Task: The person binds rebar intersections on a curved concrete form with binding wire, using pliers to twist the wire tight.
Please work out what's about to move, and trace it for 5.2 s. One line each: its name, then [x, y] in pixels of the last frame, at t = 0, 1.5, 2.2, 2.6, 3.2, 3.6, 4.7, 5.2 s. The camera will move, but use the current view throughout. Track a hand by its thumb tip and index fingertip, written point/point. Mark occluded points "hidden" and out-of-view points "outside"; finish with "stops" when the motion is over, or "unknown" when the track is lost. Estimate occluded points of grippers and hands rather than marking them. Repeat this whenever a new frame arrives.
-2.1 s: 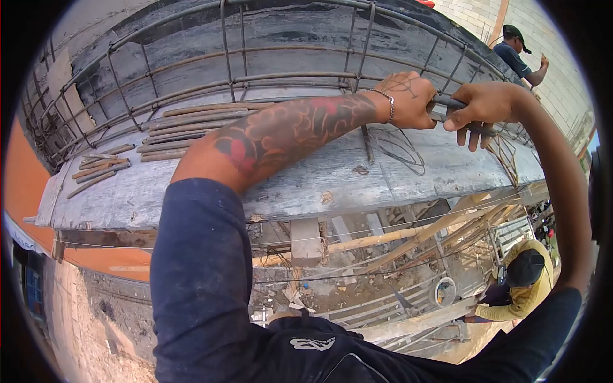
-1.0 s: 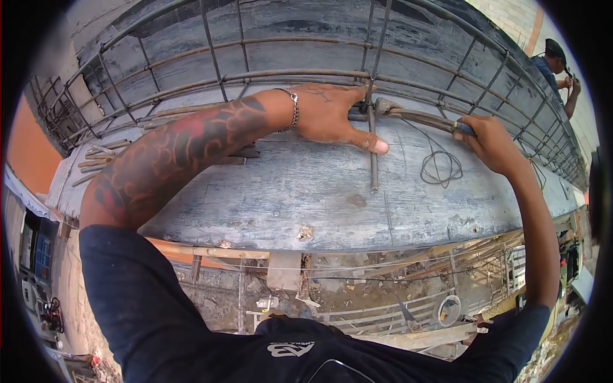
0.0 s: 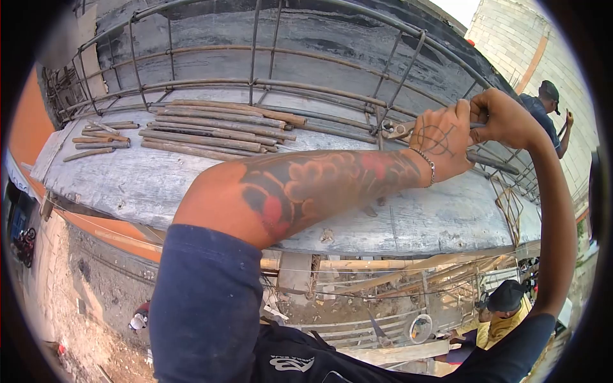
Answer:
long steel pliers with dark grips: [431, 137] [433, 164] [442, 161] [442, 167] [448, 175] [441, 176] [432, 156] [438, 153]
coil of thin binding wire: hidden hidden hidden hidden hidden hidden [487, 173] [487, 149]
left hand: [470, 163]/[461, 112] [444, 189]/[442, 174] [444, 182]/[442, 167] [452, 143]/[457, 135] [450, 165]/[454, 156] [532, 171]/[519, 146] [373, 167]/[378, 115] [375, 168]/[380, 117]
right hand: [472, 142]/[478, 122] [467, 187]/[470, 190] [460, 194]/[476, 197] [457, 198]/[468, 204] [456, 206]/[467, 213] [454, 215]/[456, 216] [453, 176]/[473, 188] [463, 152]/[476, 173]

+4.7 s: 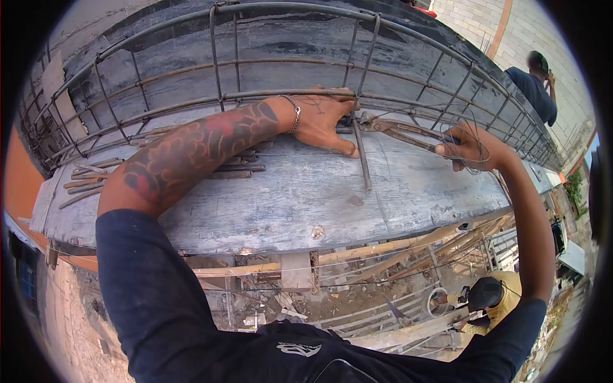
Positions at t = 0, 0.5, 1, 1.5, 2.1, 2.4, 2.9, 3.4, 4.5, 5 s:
long steel pliers with dark grips: [410, 134] [415, 130] [407, 122] [421, 129] [433, 137] [431, 142] [447, 115] [439, 115] [439, 132] [431, 130]
coil of thin binding wire: [465, 142] [463, 122] [452, 173] [449, 173] [460, 169] [465, 151] [472, 119] [477, 88] [483, 112] [486, 115]
left hand: [352, 156]/[349, 105] [354, 157]/[352, 106] [352, 157]/[349, 108] [428, 148]/[421, 97] [428, 143]/[422, 132] [433, 154]/[420, 133] [441, 131]/[427, 119] [438, 142]/[419, 131] [434, 159]/[413, 144] [424, 155]/[410, 133]
right hand: [434, 150]/[457, 158] [439, 125]/[456, 143] [447, 159]/[448, 134] [447, 137]/[447, 129] [453, 174]/[466, 149] [463, 152]/[469, 146] [473, 125]/[475, 111] [466, 105]/[467, 95] [467, 128]/[471, 119] [458, 143]/[461, 118]

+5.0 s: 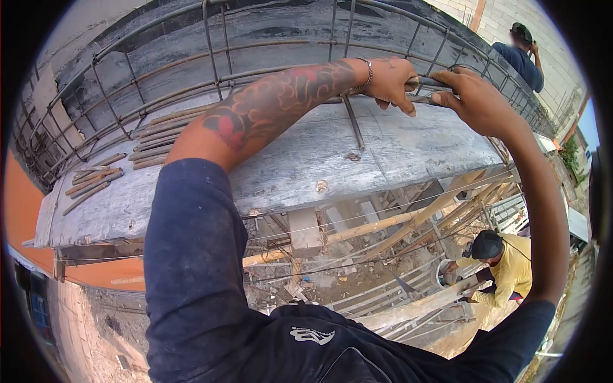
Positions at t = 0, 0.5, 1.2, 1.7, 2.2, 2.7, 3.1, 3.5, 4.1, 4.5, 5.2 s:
long steel pliers with dark grips: [414, 90] [409, 90] [393, 91] [402, 97] [416, 72] [420, 80] [422, 76] [426, 93] [422, 76] [421, 102] [416, 89]
coil of thin binding wire: [465, 73] [474, 72] hidden hidden hidden [470, 75] [481, 123] [468, 137] [460, 138] [455, 138] [453, 62]
left hand: [411, 114]/[396, 95] [423, 115]/[402, 103] [432, 116]/[435, 108] [431, 107]/[432, 95] [427, 85]/[411, 90] [413, 100]/[401, 93] [414, 94]/[401, 87] [413, 99]/[405, 90] [420, 101]/[400, 94] [415, 105]/[408, 94] [410, 106]/[402, 91]
right hand: [440, 98]/[440, 76] [444, 91]/[458, 91] [447, 100]/[448, 97] [449, 106]/[455, 113] [417, 88]/[459, 74] [436, 94]/[443, 60] [471, 173]/[469, 141] [496, 53]/[474, 77] [446, 76]/[448, 61] [439, 131]/[452, 122] [450, 90]/[454, 80]

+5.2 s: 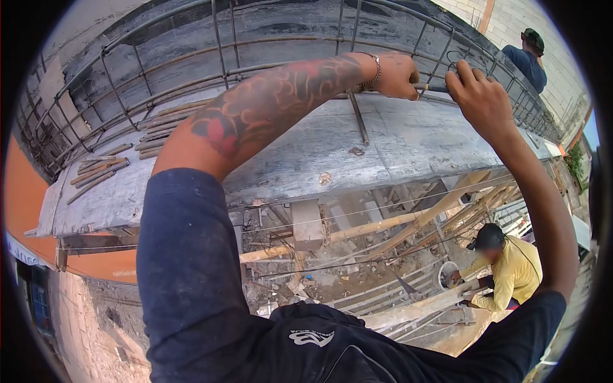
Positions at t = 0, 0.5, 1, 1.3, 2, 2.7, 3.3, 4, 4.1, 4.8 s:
long steel pliers with dark grips: [421, 87] [526, 69] [524, 206] [510, 211] [505, 218] [477, 228] [475, 242] [459, 263] [430, 271] [375, 287]
coil of thin binding wire: [458, 60] [473, 142] [466, 245] [462, 237] [468, 245] [439, 240] [444, 263] [369, 313] [339, 323] [289, 313]
left hand: [415, 103]/[408, 89] [402, 47]/[383, 20] [340, 120]/[335, 69] [345, 127]/[344, 71] [352, 127]/[350, 72] [355, 130]/[353, 75] [362, 119]/[350, 72] [303, 382]/[333, 326] [324, 364]/[326, 300] [300, 326]/[309, 307]
right hand: [455, 88]/[459, 79] [511, 105]/[511, 118] [493, 264]/[482, 248] [482, 255]/[473, 241] [484, 256]/[473, 245] [456, 253]/[445, 248] [453, 274]/[447, 264] [418, 323]/[405, 304] [387, 333]/[372, 313] [320, 343]/[322, 325]

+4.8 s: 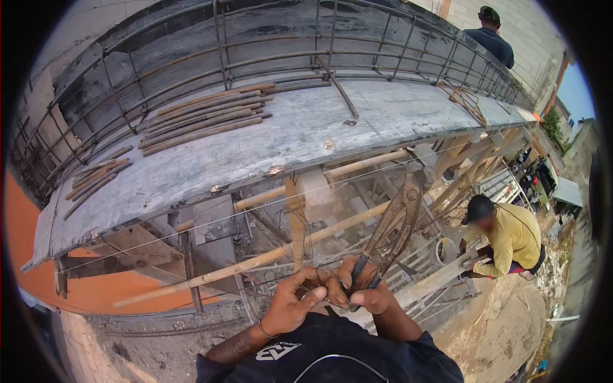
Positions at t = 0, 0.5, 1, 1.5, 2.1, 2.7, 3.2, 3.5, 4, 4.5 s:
long steel pliers with dark grips: [391, 233] [398, 238] [399, 250] [391, 254] [383, 253] [365, 239] [380, 256] [413, 253] [421, 91] [395, 90]
coil of thin binding wire: [316, 278] [317, 268] [314, 265] [296, 264] [308, 272] [316, 283] [322, 286] [323, 279] [278, 283] [286, 291]
left hand: [326, 295]/[329, 276] [315, 276]/[320, 278] [308, 277]/[308, 284] [288, 271]/[290, 275] [318, 282]/[317, 267] [331, 294]/[334, 285] [337, 286]/[339, 273] [326, 282]/[332, 272] [282, 282]/[291, 284] [283, 288]/[292, 295]
right hand: [354, 300]/[350, 284] [354, 278]/[348, 275] [401, 270]/[359, 269] [384, 262]/[366, 243] [361, 255]/[359, 260] [327, 271]/[341, 246] [364, 244]/[390, 229] [420, 239]/[430, 221] [421, 108]/[429, 87] [402, 103]/[404, 86]

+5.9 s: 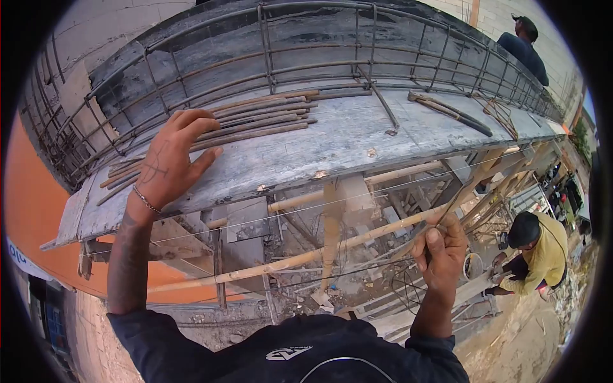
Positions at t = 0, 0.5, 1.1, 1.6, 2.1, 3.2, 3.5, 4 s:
long steel pliers with dark grips: [448, 111] [448, 111] [448, 111] hidden hidden [527, 88] [533, 104] [533, 105]
coil of thin binding wire: [410, 285] [415, 306] [410, 313] [448, 337] [483, 307] hidden hidden hidden
short rebar rod: hidden hidden [253, 98] [198, 152] [210, 163] [386, 100] [479, 123] [443, 98]
left hand: [215, 149]/[215, 128] [238, 141]/[242, 132] [225, 108]/[230, 104] [189, 164]/[192, 147] [195, 170]/[196, 156] [377, 96]/[389, 78] [470, 118]/[484, 111] [439, 95]/[444, 90]
right hand: [434, 229]/[429, 217] [450, 250]/[447, 245] [446, 254]/[441, 249] [497, 314]/[496, 307] [518, 276]/[518, 272] [533, 102]/[536, 94] [538, 117]/[540, 112] [536, 119]/[539, 115]

